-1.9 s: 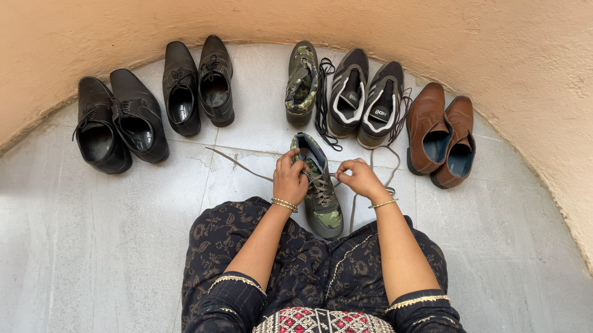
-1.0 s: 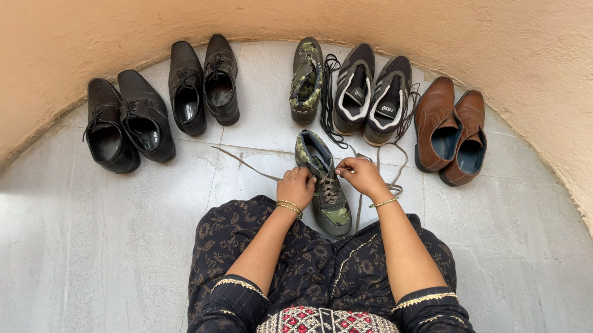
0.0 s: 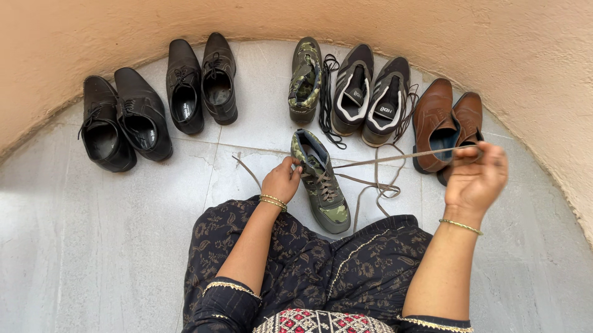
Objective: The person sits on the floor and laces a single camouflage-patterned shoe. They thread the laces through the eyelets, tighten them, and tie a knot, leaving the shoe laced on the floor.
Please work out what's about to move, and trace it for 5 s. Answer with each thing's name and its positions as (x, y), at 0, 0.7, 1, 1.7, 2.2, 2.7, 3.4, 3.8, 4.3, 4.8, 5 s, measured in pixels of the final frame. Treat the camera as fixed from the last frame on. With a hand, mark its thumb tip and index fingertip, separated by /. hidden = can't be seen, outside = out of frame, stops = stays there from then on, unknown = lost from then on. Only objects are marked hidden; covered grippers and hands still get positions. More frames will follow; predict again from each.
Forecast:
brown shoelace: (329, 172) (324, 177) (321, 177) (319, 179) (318, 180) (317, 180) (319, 178) (315, 178) (299, 170) (306, 176) (313, 185)
left hand: (300, 169)/(296, 166) (306, 175)/(309, 157) (302, 176)/(300, 156) (318, 175)/(305, 175) (311, 174)/(303, 177) (310, 176)/(303, 175) (306, 171)/(301, 174) (279, 163)/(284, 169) (154, 167)/(161, 166) (282, 176)/(281, 172) (311, 197)/(306, 195)
right hand: (485, 147)/(481, 147) (332, 170)/(330, 168) (320, 168)/(319, 162) (317, 164)/(319, 158) (317, 169)/(318, 165) (313, 172)/(313, 168) (321, 160)/(316, 154) (329, 156)/(322, 153) stops

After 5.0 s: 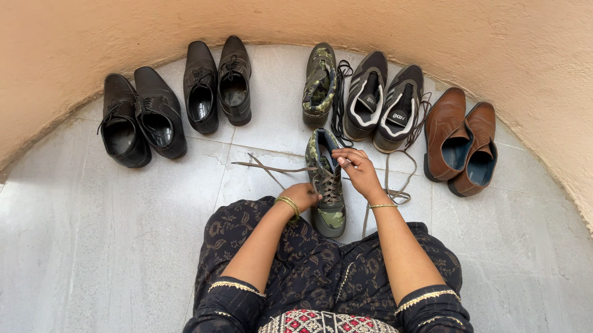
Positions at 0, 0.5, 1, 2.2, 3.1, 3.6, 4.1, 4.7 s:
brown shoelace: (322, 186) (322, 182) (326, 173) (321, 181) (331, 180) stops
left hand: (319, 198)/(314, 196) (319, 170)/(317, 178) (294, 165)/(295, 171) (313, 165)/(316, 168) (332, 171)/(330, 168) (331, 171)/(328, 169) stops
right hand: (339, 159)/(334, 156) (325, 185)/(320, 192) (390, 164)/(392, 163) (313, 198)/(314, 194) (340, 163)/(336, 169) (338, 163)/(335, 171) (337, 171)/(334, 169) (339, 170)/(337, 169)

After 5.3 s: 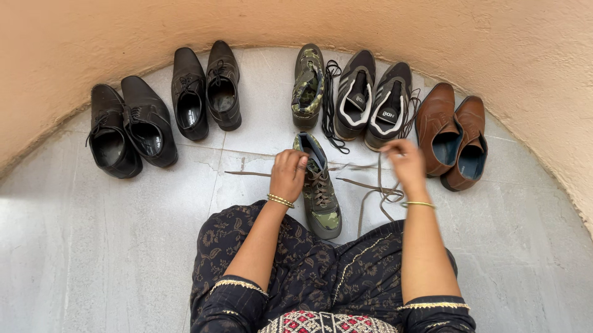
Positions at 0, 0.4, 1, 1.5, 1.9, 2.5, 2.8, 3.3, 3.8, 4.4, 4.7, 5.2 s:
brown shoelace: (324, 179) (319, 180) (321, 175) (324, 172) (324, 188) (322, 184) (323, 183) (321, 186) (319, 188) (318, 191) (317, 190) (322, 187)
left hand: (306, 160)/(305, 158) (306, 177)/(299, 175) (301, 171)/(294, 174) (291, 161)/(292, 171) (325, 206)/(318, 208) (313, 173)/(316, 179) (317, 174)/(322, 178) (319, 173)/(323, 181) (318, 176)/(316, 178) (321, 176)/(326, 180) (320, 171)/(324, 187) (318, 181)/(322, 185)
right hand: (389, 152)/(390, 145) (328, 171)/(331, 170) (341, 167)/(343, 169) (362, 165)/(354, 168) (327, 185)/(324, 187) (334, 169)/(335, 171) (328, 182)/(332, 181) (322, 190)/(331, 183) (323, 202)/(320, 202) (326, 195)/(324, 194) (320, 198)/(319, 197) (327, 181)/(330, 178)

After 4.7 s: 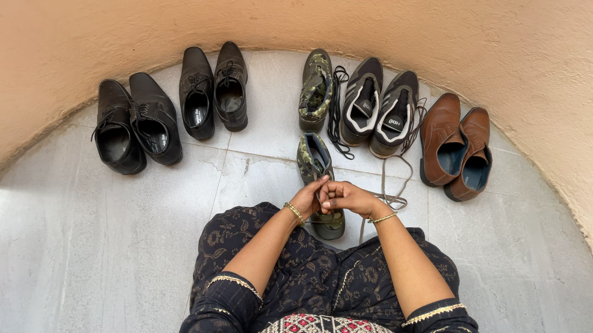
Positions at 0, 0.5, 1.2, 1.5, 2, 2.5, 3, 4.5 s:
brown shoelace: (322, 194) (326, 191) (322, 182) (321, 183) (328, 182) (324, 188) (328, 178) (323, 173)
left hand: (325, 175)/(328, 192) (323, 185)/(327, 190) (324, 182)/(319, 183) (323, 181)/(324, 182) (324, 181)/(325, 182) (326, 183)/(326, 183) (315, 176)/(313, 178) (308, 160)/(313, 159)
right hand: (324, 203)/(324, 202) (332, 185)/(334, 183) (328, 177)/(330, 169) (327, 181)/(326, 172) (380, 160)/(376, 169) (327, 188)/(329, 196) (356, 163)/(354, 174) (347, 156)/(340, 154)

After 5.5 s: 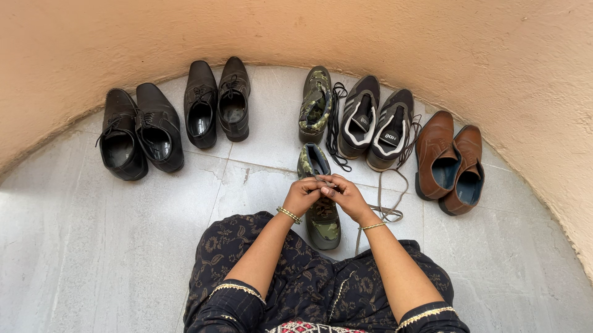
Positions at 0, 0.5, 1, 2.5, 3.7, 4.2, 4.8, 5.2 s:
left hand: (321, 190)/(328, 185) (323, 188)/(326, 181) (318, 179)/(320, 173) (314, 173)/(313, 177) (308, 170)/(313, 176) (304, 167)/(307, 171) (297, 164)/(301, 166) (291, 162)/(293, 165)
right hand: (322, 189)/(316, 180) (324, 186)/(318, 182) (329, 183)/(321, 180) (317, 202)/(322, 192) (321, 191)/(324, 185) (332, 195)/(334, 191) (343, 184)/(346, 184) (347, 184)/(349, 182)

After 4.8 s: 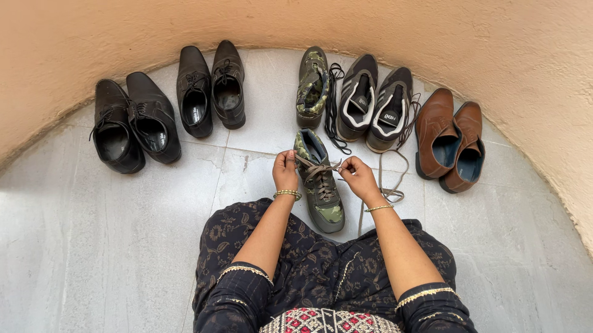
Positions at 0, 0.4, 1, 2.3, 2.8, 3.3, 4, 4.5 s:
left hand: (292, 151)/(297, 153) (287, 150)/(289, 152) (287, 151)/(292, 156) (291, 160)/(290, 161) (287, 163)/(293, 168) (301, 162)/(306, 165) (297, 159)/(300, 159) (292, 158)/(295, 156)
right hand: (340, 170)/(343, 170) (344, 169)/(346, 168) (333, 178)/(340, 168) (329, 177)/(333, 176) (320, 173)/(328, 170) (324, 175)/(329, 173) (343, 158)/(341, 160) (343, 154)/(341, 155)

